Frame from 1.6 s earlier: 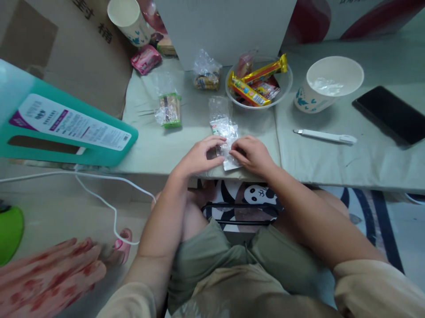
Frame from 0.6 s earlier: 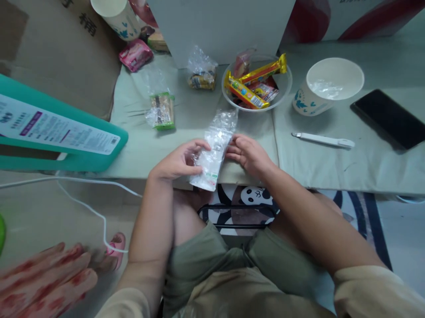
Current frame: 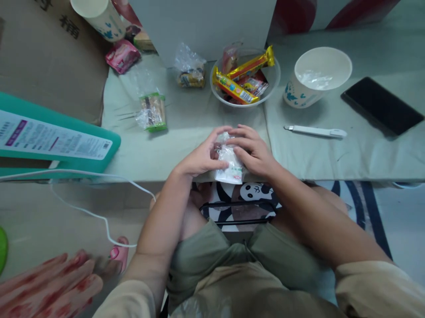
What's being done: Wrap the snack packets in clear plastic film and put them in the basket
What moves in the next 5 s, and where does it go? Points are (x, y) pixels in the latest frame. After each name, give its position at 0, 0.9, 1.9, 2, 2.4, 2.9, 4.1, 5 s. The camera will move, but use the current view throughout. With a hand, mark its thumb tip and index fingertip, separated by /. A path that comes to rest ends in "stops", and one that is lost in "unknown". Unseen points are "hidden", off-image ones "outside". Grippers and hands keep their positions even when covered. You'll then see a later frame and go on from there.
white snack packets: (229, 163) (228, 139) (222, 127) (220, 128) (197, 122) (236, 145) (237, 143) (229, 143)
clear plastic film: (227, 155) (228, 135) (222, 122) (220, 122) (192, 118) (215, 128) (223, 143) (216, 163)
white utility knife: (316, 132) (316, 132) (240, 144) (238, 148) (244, 158) (291, 124) (296, 129) (296, 129)
left hand: (233, 167)/(232, 131) (233, 155)/(228, 139) (230, 142)/(224, 134) (228, 142)/(223, 133) (201, 126)/(189, 118) (214, 133)/(192, 113) (215, 155)/(216, 160) (199, 140)/(197, 143)
right hand: (233, 148)/(223, 146) (242, 145)/(240, 143) (228, 127)/(230, 140) (223, 132)/(229, 145) (230, 152)/(236, 163) (283, 122)/(278, 114) (259, 156)/(256, 160) (236, 155)/(230, 149)

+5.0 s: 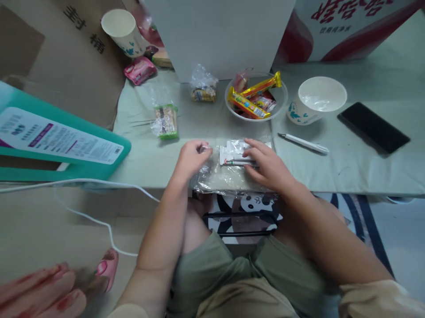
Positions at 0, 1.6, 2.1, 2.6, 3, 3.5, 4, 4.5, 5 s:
white snack packets: (238, 154) (243, 149) (239, 152) (248, 145) (280, 100) (248, 88) (259, 94) stops
clear plastic film: (226, 171) (224, 163) (221, 163) (223, 158) (228, 156) (230, 157) (231, 158) (233, 158) (243, 161)
left hand: (211, 149)/(208, 152) (207, 143)/(205, 146) (208, 138)/(205, 141) (208, 131)/(201, 135) (206, 131)/(200, 135) (206, 130)/(201, 134) (207, 131)/(203, 134) (197, 129)/(196, 131) (225, 172)/(224, 164)
right hand: (246, 165)/(240, 159) (246, 159)/(246, 147) (249, 154)/(246, 146) (246, 155)/(244, 139) (276, 114)/(271, 101) (248, 106)/(249, 82) (263, 101)/(259, 88) (262, 200)/(246, 190) (276, 183)/(271, 182)

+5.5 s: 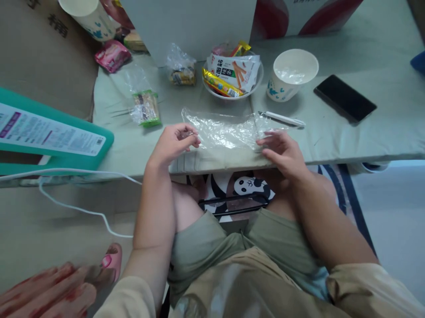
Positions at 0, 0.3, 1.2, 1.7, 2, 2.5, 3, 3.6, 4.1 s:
clear plastic film: (227, 132) (240, 133) (224, 139) (226, 144) (225, 141) (218, 186) (234, 125) (227, 138) (229, 143)
left hand: (199, 139)/(197, 135) (208, 141)/(202, 137) (180, 133)/(178, 130) (193, 130)/(194, 129) (179, 122)/(179, 121) (182, 116)/(182, 120) (225, 128)/(228, 132) (215, 137)/(222, 127) (218, 136)/(219, 132)
right hand: (262, 148)/(264, 136) (281, 125)/(280, 132) (265, 140)/(272, 124) (236, 157)/(231, 149) (234, 167)/(232, 156) (239, 186)/(239, 192) (243, 128)/(244, 129) (237, 133)/(249, 133) (243, 123)/(246, 125)

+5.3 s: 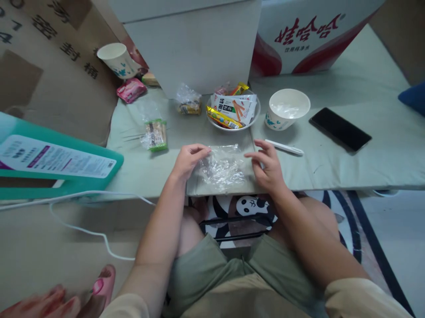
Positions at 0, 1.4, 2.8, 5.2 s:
white snack packets: (234, 107) (234, 107) (234, 107) (424, 52)
clear plastic film: (224, 166) (239, 155) hidden hidden
clear plastic bowl of snacks: (232, 111) (232, 111) (232, 111) (394, 64)
left hand: (210, 149)/(209, 152) (213, 150)/(208, 145) (288, 115)/(284, 120) (385, 74)/(378, 87)
right hand: (251, 162)/(242, 158) (244, 165)/(247, 150) (297, 122)/(292, 126) (385, 80)/(391, 80)

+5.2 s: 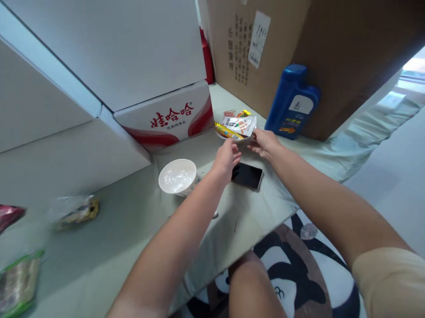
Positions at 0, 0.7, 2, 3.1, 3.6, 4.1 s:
white snack packets: (240, 125) (222, 89) hidden hidden hidden hidden
clear plastic bowl of snacks: (236, 130) (221, 102) stops
yellow and blue snack packets: hidden hidden (8, 175) hidden hidden outside
left hand: (235, 138)/(238, 146) (219, 125)/(223, 132) outside outside outside outside
right hand: (248, 131)/(250, 132) (241, 125)/(241, 126) outside unknown

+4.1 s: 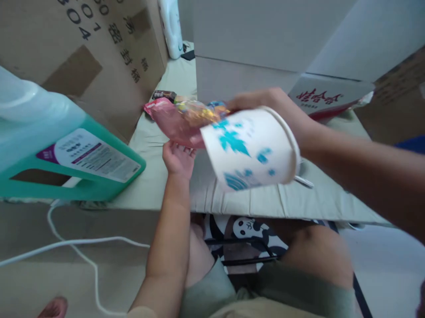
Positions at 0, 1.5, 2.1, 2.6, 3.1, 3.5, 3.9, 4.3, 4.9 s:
small paper cup with teal print: (251, 148) (247, 189) (227, 153) (234, 151) (234, 151) (234, 151) (234, 151) (234, 151) (237, 155)
pink scalloped plastic dish: (186, 125) (284, 143) (275, 141) (257, 146) (257, 146) (257, 146) (257, 146) (257, 146) (261, 139)
yellow and blue snack packets: (203, 112) (276, 139) (276, 139) (266, 137) (265, 136) (271, 132) (272, 110) (211, 125) (216, 127)
left hand: (172, 133)/(185, 138) (248, 187)/(248, 172) (216, 148)/(212, 143) (271, 133)/(259, 122) (270, 132)/(264, 123) (271, 127)/(273, 117) (266, 111)/(270, 93) (206, 115)/(202, 109) (232, 164)/(224, 154)
right hand: (230, 132)/(227, 127) (270, 172)/(265, 164) (292, 156)/(289, 152) (269, 133)/(272, 128) (269, 135)/(273, 129) (277, 131)/(277, 125) (275, 124)/(276, 109) (227, 130)/(223, 123) (273, 164)/(271, 162)

